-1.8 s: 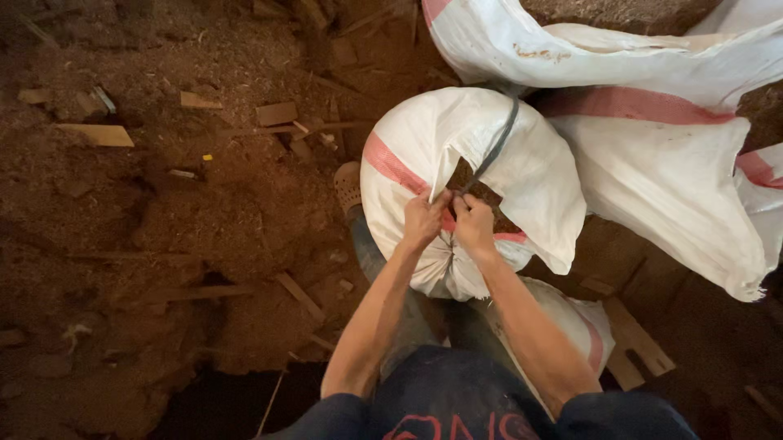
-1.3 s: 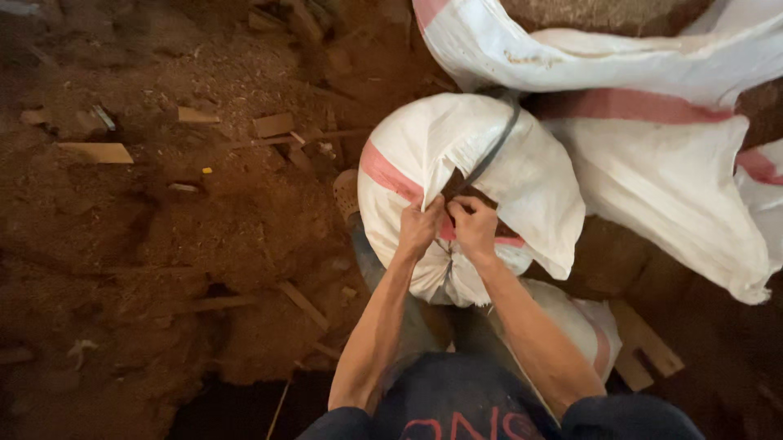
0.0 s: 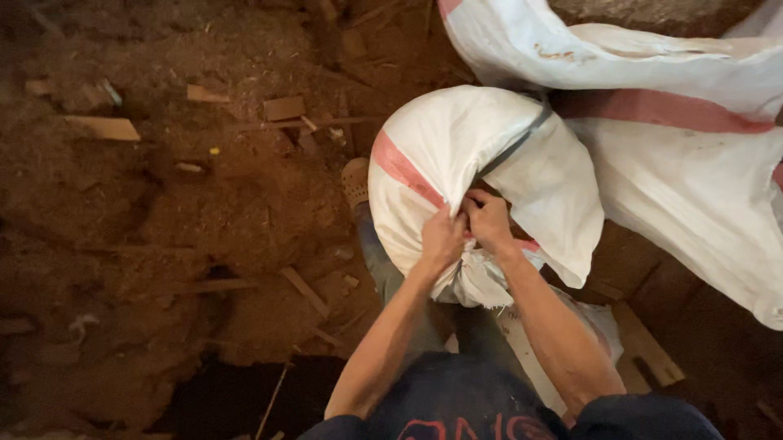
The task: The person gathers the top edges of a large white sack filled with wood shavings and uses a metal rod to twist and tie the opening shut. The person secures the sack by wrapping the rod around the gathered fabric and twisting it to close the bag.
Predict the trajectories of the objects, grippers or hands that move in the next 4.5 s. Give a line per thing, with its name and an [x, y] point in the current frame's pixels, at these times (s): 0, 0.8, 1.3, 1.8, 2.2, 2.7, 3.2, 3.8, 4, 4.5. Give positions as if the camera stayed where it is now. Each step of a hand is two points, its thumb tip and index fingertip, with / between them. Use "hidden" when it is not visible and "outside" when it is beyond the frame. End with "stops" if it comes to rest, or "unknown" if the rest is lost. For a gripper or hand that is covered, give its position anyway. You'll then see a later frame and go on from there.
white sack with red stripe, filled with wood shavings: [478, 192] [482, 196] [491, 190] [497, 193] [500, 191] [507, 195] [501, 192] [511, 195] [506, 210] [491, 203]
thin grey tying strap: [516, 142] [545, 145] [534, 139] [536, 151] [458, 149] [580, 153] [624, 201] [570, 209] [547, 199] [580, 182]
left hand: [464, 211]/[464, 204] [476, 232]/[471, 211] [451, 192]/[451, 190] [446, 198]/[445, 175] [454, 199]/[473, 180] [518, 234]/[477, 169] [490, 222]/[490, 209] [502, 196]/[475, 173] [497, 176]/[523, 136] [503, 102]/[501, 103]
right hand: [464, 197]/[459, 195] [470, 195]/[451, 196] [466, 199]/[461, 200] [481, 191]/[480, 194] [503, 203]/[505, 188] [580, 184]/[566, 201] [632, 237]/[632, 260] [547, 251]/[591, 229] [548, 230]/[567, 230] [563, 209]/[578, 209]

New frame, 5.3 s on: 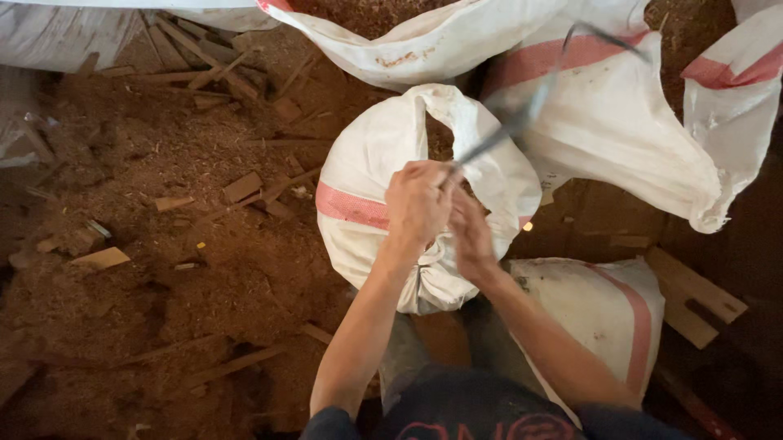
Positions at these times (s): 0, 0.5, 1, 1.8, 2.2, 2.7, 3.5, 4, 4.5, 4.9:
white sack with red stripe, filled with wood shavings: [426, 199] [433, 197] [433, 194] [449, 194] [438, 197] [431, 199] stops
thin grey tying strap: [493, 138] [477, 140] [537, 159] [565, 205] [596, 216] [563, 199] [536, 185] [539, 192] [533, 192] [531, 196]
left hand: [459, 173]/[454, 169] [470, 221]/[420, 198] [453, 220]/[426, 204] [517, 242]/[513, 224] [523, 201]/[469, 181] [521, 198]/[507, 198] [520, 204]/[512, 213] [536, 205]/[527, 210] [502, 199]/[505, 196] [509, 199]/[501, 197]
right hand: [455, 215]/[449, 199] [481, 186]/[483, 208] [525, 181]/[516, 201] [539, 227]/[523, 229] [569, 225]/[551, 226] [551, 212]/[534, 212] [533, 210]/[532, 208] [527, 211]/[516, 201] [525, 200]/[520, 196] [524, 204]/[510, 207]

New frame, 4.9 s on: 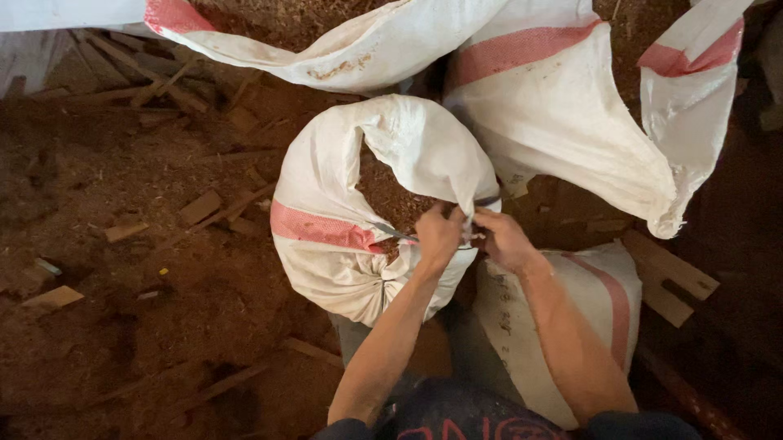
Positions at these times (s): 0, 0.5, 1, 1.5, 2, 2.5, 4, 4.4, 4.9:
white sack with red stripe, filled with wood shavings: [383, 208] [384, 210] [388, 207] [387, 206] [388, 207] [386, 207] [404, 216] [402, 192] [385, 197]
thin grey tying strap: [485, 203] [399, 234] [396, 230] [398, 232] [508, 208] [395, 226] [272, 137] [316, 108] [387, 57]
left hand: [462, 208]/[456, 205] [441, 203]/[442, 198] [467, 199]/[471, 206] [478, 214]/[478, 215] [464, 226]/[465, 230] [463, 223]/[462, 206] [439, 238]/[409, 213] [455, 175]/[424, 146] [429, 213]/[387, 190]
right hand: [478, 212]/[464, 216] [489, 208]/[484, 209] [494, 209]/[487, 209] [498, 212]/[492, 206] [496, 212]/[495, 211] [493, 207]/[490, 206] [279, 152]/[289, 163] [343, 144]/[346, 156] [414, 84]/[416, 106]

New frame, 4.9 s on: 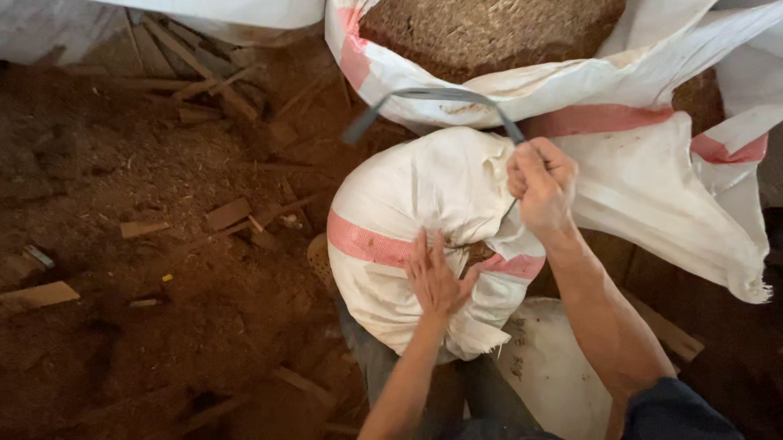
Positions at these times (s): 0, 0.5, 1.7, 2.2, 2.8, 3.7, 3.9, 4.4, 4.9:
white sack with red stripe, filled with wood shavings: [437, 241] [443, 259] [457, 240] [448, 240] [442, 244] [437, 255] [435, 258] [432, 252] [430, 253]
thin grey tying strap: [504, 120] [313, 182] [424, 143] [401, 111] [388, 87] [561, 199] [557, 211] [534, 259] [506, 285]
left hand: [479, 264]/[441, 234] [477, 281]/[457, 251] [558, 217]/[488, 201] [530, 226]/[524, 219] [436, 203]/[445, 205] [480, 248]/[429, 226] [477, 173]/[455, 168] [461, 146]/[456, 157] [469, 144]/[462, 158]
right hand: [525, 150]/[521, 170] [330, 188]/[333, 202] [453, 164]/[459, 174] [416, 126]/[426, 138] [429, 98]/[434, 104] [556, 209]/[551, 224] [554, 223]/[548, 235] [534, 289]/[534, 309] [525, 328]/[514, 333]

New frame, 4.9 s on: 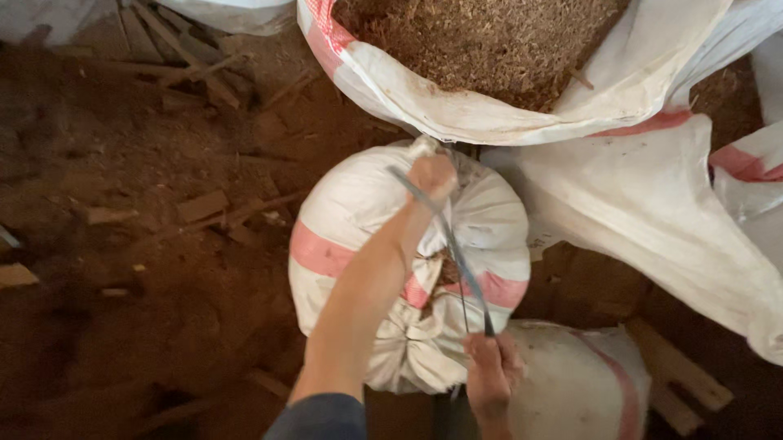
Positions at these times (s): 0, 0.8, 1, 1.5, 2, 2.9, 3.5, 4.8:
white sack with red stripe, filled with wood shavings: [410, 263] [406, 256] [406, 256] [406, 260] [412, 257] [399, 255] [398, 251] [389, 258]
thin grey tying strap: [480, 299] [368, 246] [351, 231] [333, 215] [326, 171] [458, 262] [396, 264] [458, 266]
left hand: [449, 152]/[445, 166] [402, 372]/[406, 368] [490, 330]/[470, 298] [494, 226]/[489, 231] [467, 249]/[469, 242] [415, 157]/[428, 168] [382, 264]/[379, 242] [421, 259]/[414, 248]
right hand: [496, 345]/[485, 351] [385, 269]/[387, 278] [363, 248]/[366, 261] [344, 222]/[346, 234] [342, 188]/[346, 200] [460, 300]/[456, 306] [399, 309]/[395, 313] [438, 257]/[442, 256]

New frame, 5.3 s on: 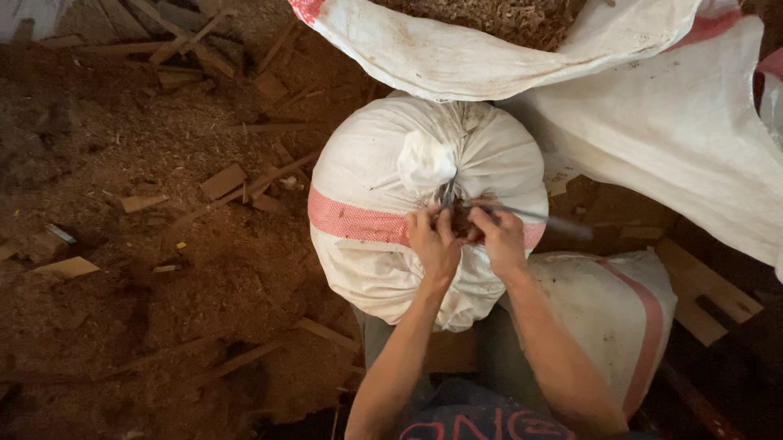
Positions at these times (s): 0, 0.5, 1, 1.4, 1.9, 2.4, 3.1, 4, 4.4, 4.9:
white sack with red stripe, filled with wood shavings: [427, 213] [428, 214] [434, 215] [441, 210] [432, 216] [441, 227] [448, 231] [470, 231] [475, 222] [469, 199]
thin grey tying strap: [502, 210] [483, 175] [493, 203] [534, 188] [522, 236] [500, 278] [503, 281] [470, 282] [463, 324] [462, 284]
left hand: [445, 213]/[440, 210] [460, 237]/[443, 225] [440, 116]/[430, 138] [443, 113]/[434, 134] [440, 114]/[432, 135] [439, 123]/[432, 135] [456, 145]/[436, 147] [463, 334]/[461, 323] [516, 330]/[513, 323] [493, 358]/[502, 357]
right hand: [476, 212]/[470, 207] [465, 216]/[472, 208] [513, 224]/[514, 224] [601, 210]/[586, 210] [587, 267]/[597, 290] [534, 284]/[547, 306] [550, 323]/[553, 341] [473, 347]/[471, 361] [433, 322]/[438, 331] [441, 318]/[445, 318]

